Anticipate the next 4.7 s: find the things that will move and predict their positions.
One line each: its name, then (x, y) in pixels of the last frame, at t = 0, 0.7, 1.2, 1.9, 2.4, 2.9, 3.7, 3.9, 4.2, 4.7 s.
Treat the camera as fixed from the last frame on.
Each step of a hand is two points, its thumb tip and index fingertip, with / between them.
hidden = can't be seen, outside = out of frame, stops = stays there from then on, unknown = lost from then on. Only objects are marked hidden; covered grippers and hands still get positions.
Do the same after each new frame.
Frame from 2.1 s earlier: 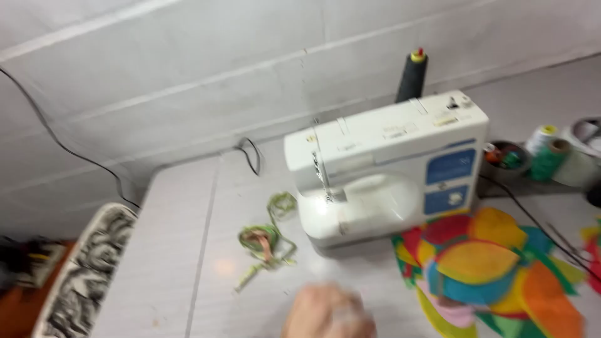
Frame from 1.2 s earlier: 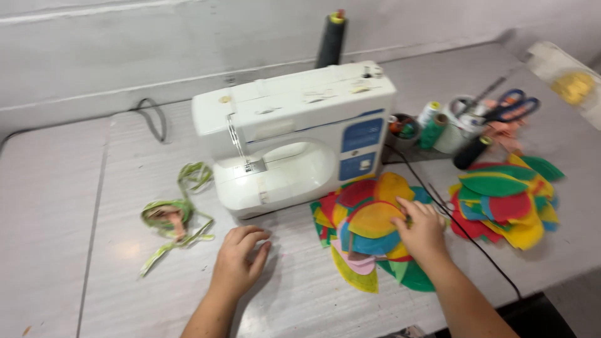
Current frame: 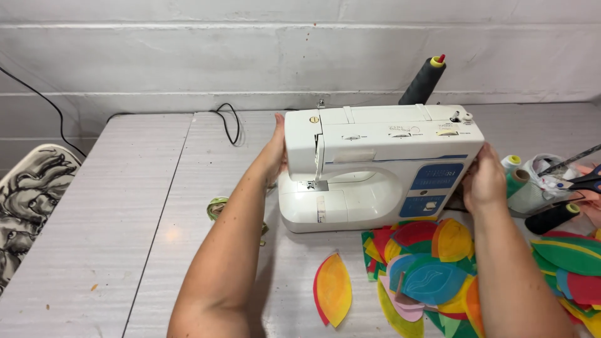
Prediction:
left hand: (274, 116)/(307, 136) (288, 159)/(296, 158) (300, 167)/(302, 165) (290, 143)/(292, 144) (290, 143)/(291, 145) (283, 149)/(282, 149) (290, 153)/(287, 155) (299, 149)/(297, 150) (309, 144)/(306, 146) (286, 145)/(282, 145)
right hand: (480, 147)/(475, 138) (472, 136)/(468, 125) (470, 144)/(474, 125) (474, 145)/(476, 128) (474, 148)/(477, 128) (475, 148)/(476, 128) (476, 146)/(477, 128) (469, 144)/(464, 129) (468, 152)/(469, 129) (468, 155)/(470, 128)

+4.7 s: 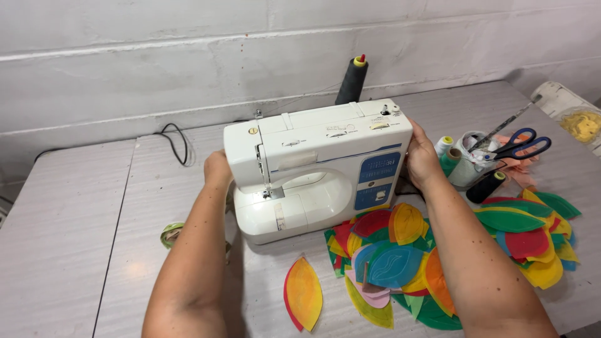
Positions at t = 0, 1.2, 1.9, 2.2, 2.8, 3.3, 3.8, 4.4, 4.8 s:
yellow and red fabric leaf pair: (303, 294) (301, 295) (303, 294) (303, 295) (300, 296) (318, 296) (272, 319) (256, 322) outside
green patterned fabric ribbon: (173, 235) (173, 235) (178, 231) (181, 232) (195, 224) (247, 260) (265, 273) (264, 243) (244, 263)
left hand: (238, 157)/(235, 157) (206, 195)/(204, 193) (217, 245)/(212, 240) (207, 239)/(214, 230) (176, 219)/(185, 198) (231, 254)/(257, 243) (259, 268)/(270, 254) (256, 233)/(260, 228) (236, 216)/(251, 214)
right hand: (408, 140)/(405, 115) (305, 282)/(295, 253) (307, 283)/(297, 253) (307, 282)/(297, 255) (309, 273)/(306, 272) (325, 266)/(316, 277) (283, 276)/(275, 280) (271, 285)/(263, 286) (267, 308)/(260, 311)

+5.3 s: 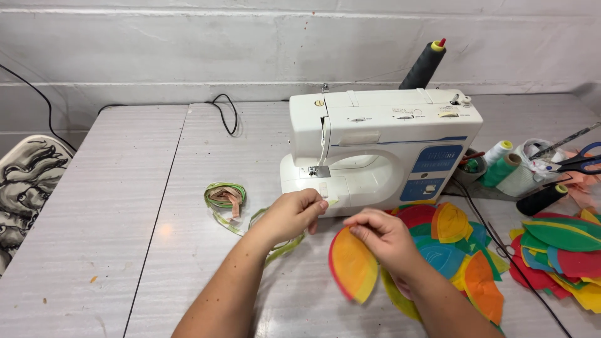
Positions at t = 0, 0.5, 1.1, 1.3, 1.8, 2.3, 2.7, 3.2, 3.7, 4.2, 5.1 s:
yellow and red fabric leaf pair: (353, 265) (355, 256) (357, 256) (354, 254) (331, 262) (336, 259) (341, 264) (312, 235) (305, 228) (298, 220) (309, 183)
green patterned fabric ribbon: (282, 248) (284, 257) (283, 258) (284, 258) (281, 255) (284, 248) (306, 239) (323, 264) (330, 255) (333, 249) (324, 219)
left hand: (325, 204)/(318, 217) (334, 216)/(337, 218) (332, 221)/(335, 223) (333, 221)/(335, 222) (329, 234)/(329, 234) (330, 227)/(335, 225) (333, 212)/(336, 202) (328, 219)/(331, 211) (323, 209)/(324, 202) (313, 199)/(315, 194) (306, 181)/(305, 181)
right hand: (351, 229)/(344, 224) (348, 222)/(350, 198) (344, 218)/(342, 210) (342, 215)/(339, 210) (340, 230)/(336, 219) (348, 225)/(340, 216) (352, 228)/(349, 223) (346, 217)/(344, 200) (334, 205)/(334, 193) (328, 204)/(330, 193) (320, 186)/(320, 184)

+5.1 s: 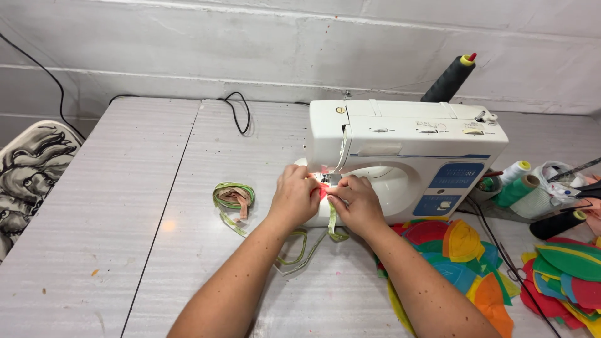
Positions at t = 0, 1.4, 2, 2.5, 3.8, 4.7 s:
yellow and red fabric leaf pair: (319, 192) (289, 187) (291, 185) (294, 184) (300, 182) (296, 177)
green patterned fabric ribbon: (333, 230) (308, 249) (305, 253) (302, 256) (304, 260) (305, 255)
left hand: (317, 190)/(316, 190) (339, 216)/(325, 186) (340, 220)/(325, 185) (341, 220)/(324, 184) (329, 202)/(325, 182) (331, 205)/(323, 182)
right hand: (331, 195)/(331, 194) (327, 194)/(328, 184) (333, 188)/(333, 180) (340, 169)/(346, 179) (341, 176)/(342, 181) (328, 192)/(327, 184)

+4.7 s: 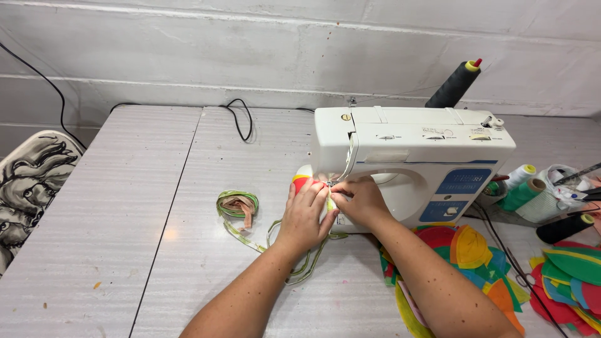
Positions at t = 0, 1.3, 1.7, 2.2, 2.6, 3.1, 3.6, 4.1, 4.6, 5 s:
blue and green fabric leaf pair: (470, 278) (470, 278) (470, 278) (470, 278) (470, 278) (470, 278) (470, 278) (470, 278) (452, 282) (457, 286)
left hand: (338, 211)/(328, 189) (338, 211)/(331, 190) (338, 210)/(330, 192) (337, 209)/(331, 192) (335, 207)/(330, 193) (335, 206)/(329, 193) (335, 207)/(330, 195) (337, 207)/(330, 199) (335, 211)/(329, 197) (314, 212)/(305, 211)
right hand: (334, 198)/(332, 190) (378, 222)/(372, 210) (456, 231)/(454, 219) (447, 232)/(445, 218) (446, 233)/(443, 222) (446, 235)/(443, 226) (447, 233)/(443, 225) (476, 238)/(473, 232) (445, 300)/(434, 262) (454, 280)/(451, 278)

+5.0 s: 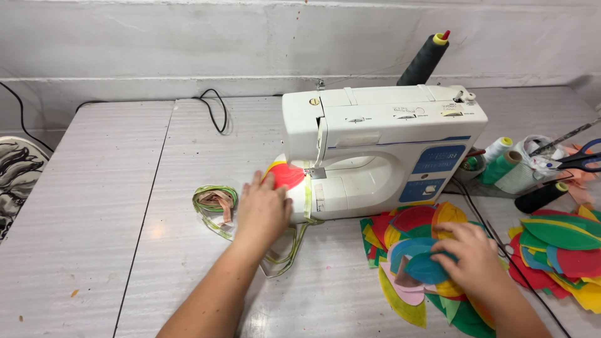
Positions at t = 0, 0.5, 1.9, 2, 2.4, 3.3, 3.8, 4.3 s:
green patterned fabric ribbon: (286, 253) (286, 253) (281, 261) (282, 261) (286, 257) (246, 244) stops
blue and green fabric leaf pair: (428, 267) (361, 260) (282, 211) (284, 210) (296, 188) (271, 198) stops
left hand: (293, 201)/(285, 201) (339, 241)/(342, 210) (283, 189)/(283, 181) (287, 187)/(288, 181) (297, 193)/(299, 189) (300, 205)/(301, 192) (302, 209)/(302, 193) (304, 209)/(305, 189)
right hand: (436, 257)/(434, 254) (356, 238)/(353, 224) (314, 218)/(307, 204) (310, 218)/(303, 200) (301, 220)/(299, 197) (311, 216)/(307, 200) (309, 219)/(307, 206) (309, 218)/(306, 208)

